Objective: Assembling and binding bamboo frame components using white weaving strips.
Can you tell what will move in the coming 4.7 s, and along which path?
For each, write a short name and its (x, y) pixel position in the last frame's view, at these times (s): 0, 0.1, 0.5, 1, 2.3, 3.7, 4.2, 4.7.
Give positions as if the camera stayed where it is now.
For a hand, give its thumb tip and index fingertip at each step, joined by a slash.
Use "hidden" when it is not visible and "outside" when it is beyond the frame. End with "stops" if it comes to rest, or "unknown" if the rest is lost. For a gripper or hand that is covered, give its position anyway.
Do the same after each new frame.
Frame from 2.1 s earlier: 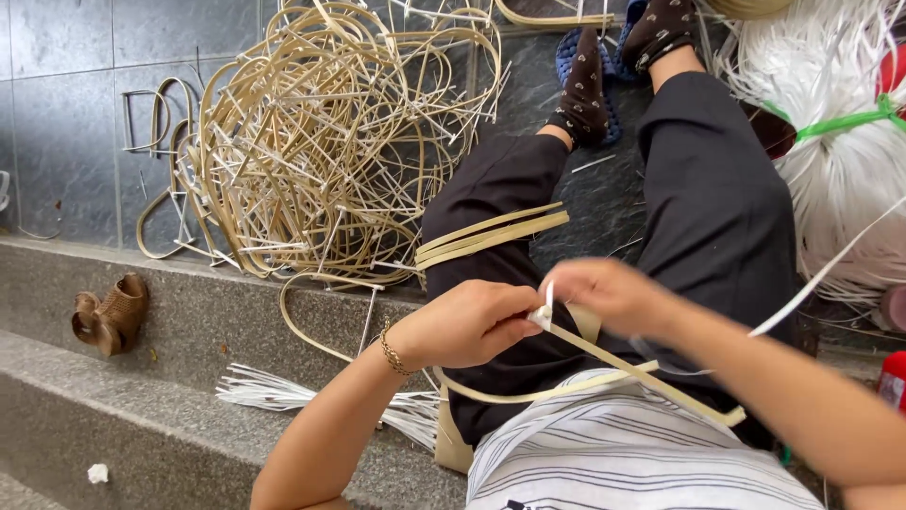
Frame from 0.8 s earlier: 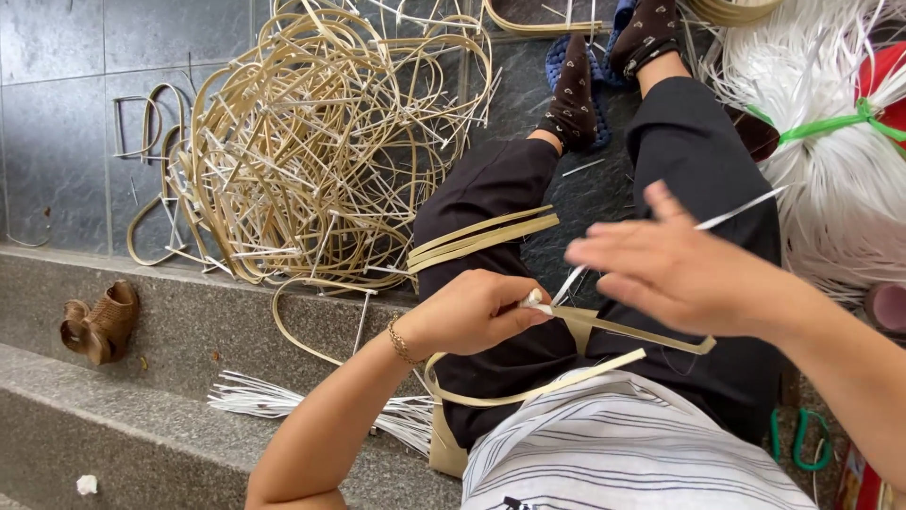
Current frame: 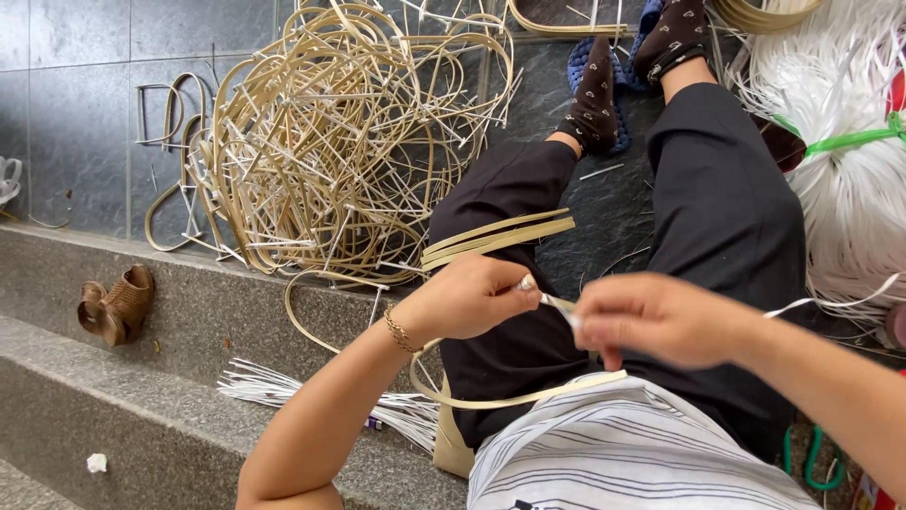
curved bamboo frame with crossbar: (545, 299) (549, 304) (543, 296) (552, 348) (568, 312) (565, 347) stops
white weaving strip: (776, 313) (721, 331) (691, 350) (691, 319) (746, 347) (764, 334) (583, 311) (755, 327)
left hand: (538, 302)/(524, 305) (537, 301)/(538, 299) (541, 309)/(518, 304) (549, 364)/(527, 351) (549, 315)/(543, 316) (562, 350)/(556, 343) (563, 347)/(567, 336) (566, 360)/(557, 349)
right hand: (589, 319)/(585, 335) (574, 367)/(574, 373) (582, 361)/(562, 340) (566, 316)/(585, 331) (594, 381)/(574, 370) (581, 338)/(570, 352) (592, 317)/(590, 324) (589, 336)/(574, 334)

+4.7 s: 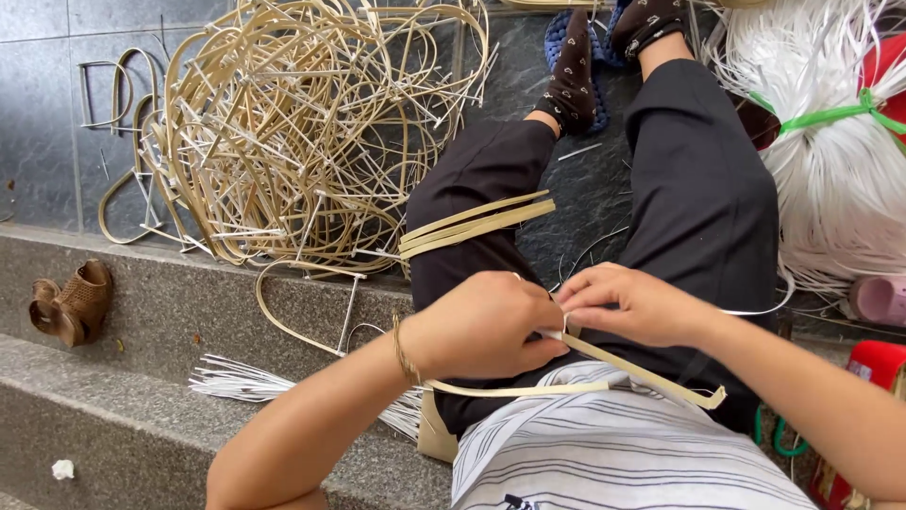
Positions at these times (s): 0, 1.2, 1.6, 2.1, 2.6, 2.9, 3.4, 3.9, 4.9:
curved bamboo frame with crossbar: (559, 337) (560, 335) (567, 344) (567, 345) (566, 314) (571, 337) (570, 339) (564, 330) (571, 317)
white weaving strip: (736, 312) (570, 305) (724, 311) (577, 330) (592, 334) (578, 304) (580, 297) (590, 283) (576, 342)
left hand: (554, 351)/(544, 340) (547, 340)/(535, 338) (555, 341)/(536, 344) (567, 363)/(550, 349) (551, 321)/(532, 328) (564, 341)/(549, 337) (565, 344)/(542, 339) (553, 338)/(537, 331) (559, 326)/(553, 319)
right hand: (575, 325)/(560, 324) (583, 299)/(580, 312) (579, 324)/(577, 329) (586, 330)/(575, 328) (603, 339)/(609, 357) (589, 304)/(577, 316) (593, 288)/(598, 292) (611, 296)/(608, 303) (590, 373)/(575, 378)

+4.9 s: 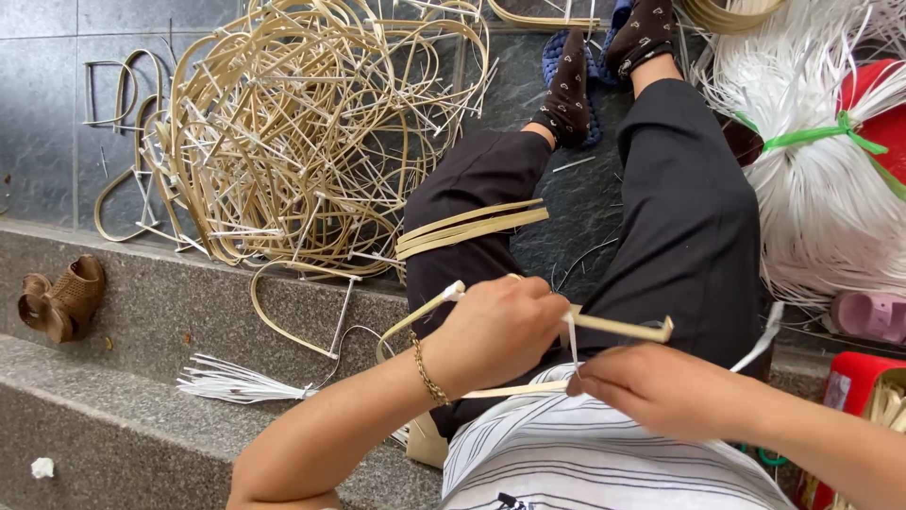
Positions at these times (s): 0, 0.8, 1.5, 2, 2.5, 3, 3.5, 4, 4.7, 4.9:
curved bamboo frame with crossbar: (569, 319) (556, 316) (565, 347) (556, 312) (569, 334) (572, 346) (463, 301) (454, 303) stops
white weaving strip: (573, 344) (713, 315) (585, 347) (577, 339) (574, 353) (580, 334) (673, 398) (738, 319) (586, 313) (580, 349)
left hand: (557, 327)/(551, 320) (556, 330)/(540, 326) (569, 367)/(560, 352) (556, 332)/(541, 328) (564, 339)/(555, 334) (566, 350)/(559, 344) (580, 373)/(569, 356) (572, 338)/(552, 336) (570, 345)/(561, 340) (571, 342)/(568, 334)
right hand: (586, 375)/(571, 380) (598, 373)/(592, 368) (602, 344)/(576, 333) (603, 356)/(605, 372) (592, 385)/(572, 380) (586, 345)/(584, 349) (605, 342)/(587, 346) (605, 374)/(607, 386) (602, 328)/(604, 328) (594, 388)/(583, 382)

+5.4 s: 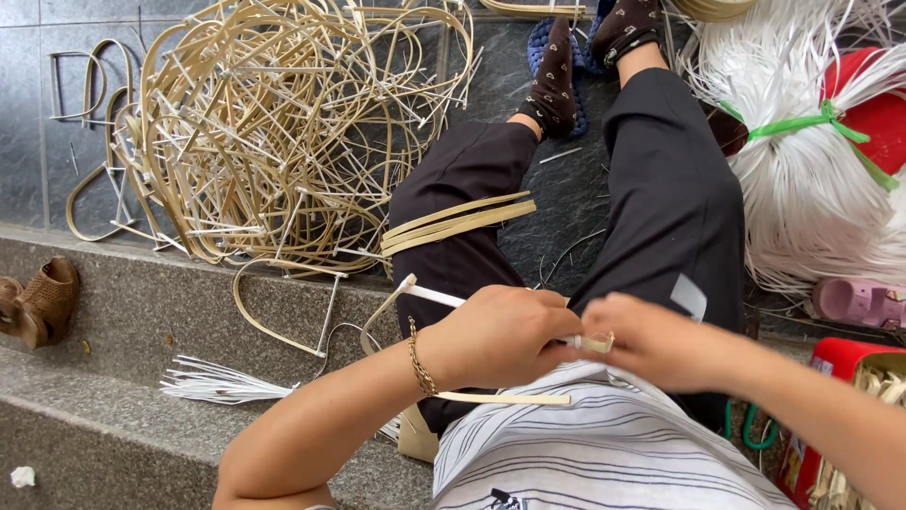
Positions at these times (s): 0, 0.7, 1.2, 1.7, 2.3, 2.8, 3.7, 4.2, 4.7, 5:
curved bamboo frame with crossbar: (450, 300) (454, 303) (453, 297) (455, 294) (450, 276) (433, 315) (475, 322) (471, 316) (456, 347) (458, 345)
white weaving strip: (685, 295) (662, 377) (581, 346) (672, 291) (588, 324) (512, 100) (523, 149) (449, 182) (507, 236) (554, 200)
left hand: (574, 353)/(567, 339) (584, 378)/(579, 352) (574, 333)/(564, 325) (575, 355)/(575, 336) (578, 316)/(571, 307) (496, 187)/(494, 175) (541, 269)/(551, 251) (545, 280)/(545, 261) (517, 286)/(520, 290) (545, 307)/(533, 297)
right hand: (589, 361)/(572, 359) (602, 336)/(605, 375) (596, 363)/(587, 360) (589, 352)/(577, 348) (601, 345)/(599, 343) (586, 289)/(587, 278) (559, 290)/(538, 249) (545, 293)/(531, 263) (535, 285)/(519, 297) (543, 246)/(540, 255)

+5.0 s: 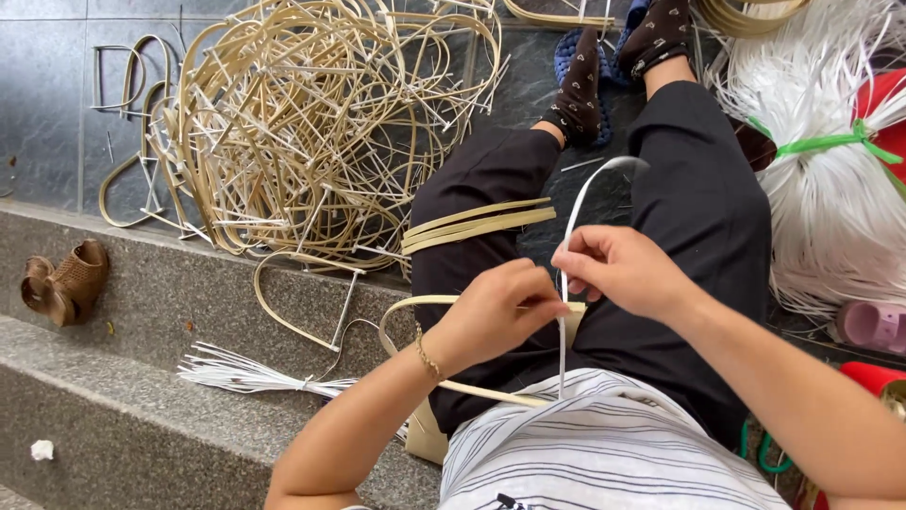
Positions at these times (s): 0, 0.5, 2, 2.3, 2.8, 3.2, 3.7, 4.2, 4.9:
white weaving strip: (576, 210) (587, 381) (574, 261) (592, 240) (606, 308) (612, 280) (623, 289) (615, 273) (591, 305)
left hand: (563, 314)/(551, 304) (549, 312)/(555, 292) (587, 320)/(567, 318) (575, 320)/(578, 309) (583, 309)/(571, 299) (583, 331)/(577, 328) (582, 333)/(576, 325) (578, 334)/(575, 326) (589, 334)/(579, 328)
right hand: (562, 254)/(560, 263) (581, 369)/(558, 345) (572, 284)/(573, 315) (583, 265)/(582, 279) (610, 366)/(603, 336) (637, 257)/(599, 251) (645, 266)/(593, 263) (626, 273)/(594, 266) (607, 291)/(607, 283)

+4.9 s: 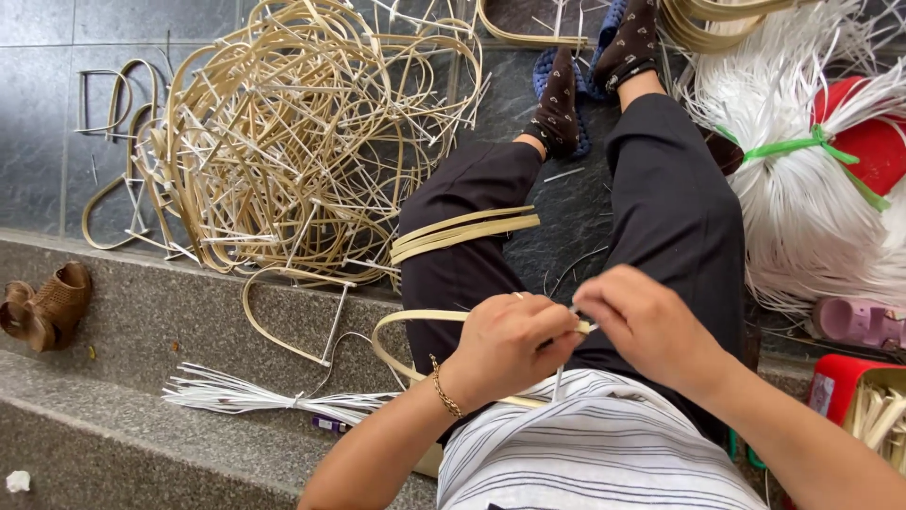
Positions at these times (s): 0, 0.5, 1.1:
white weaving strip: (578, 309) (577, 334) (577, 318)
left hand: (577, 337)/(567, 331) (567, 330)/(563, 319) (564, 323)/(558, 313)
right hand: (593, 294)/(592, 286) (584, 326)/(583, 300) (584, 307)/(587, 288)

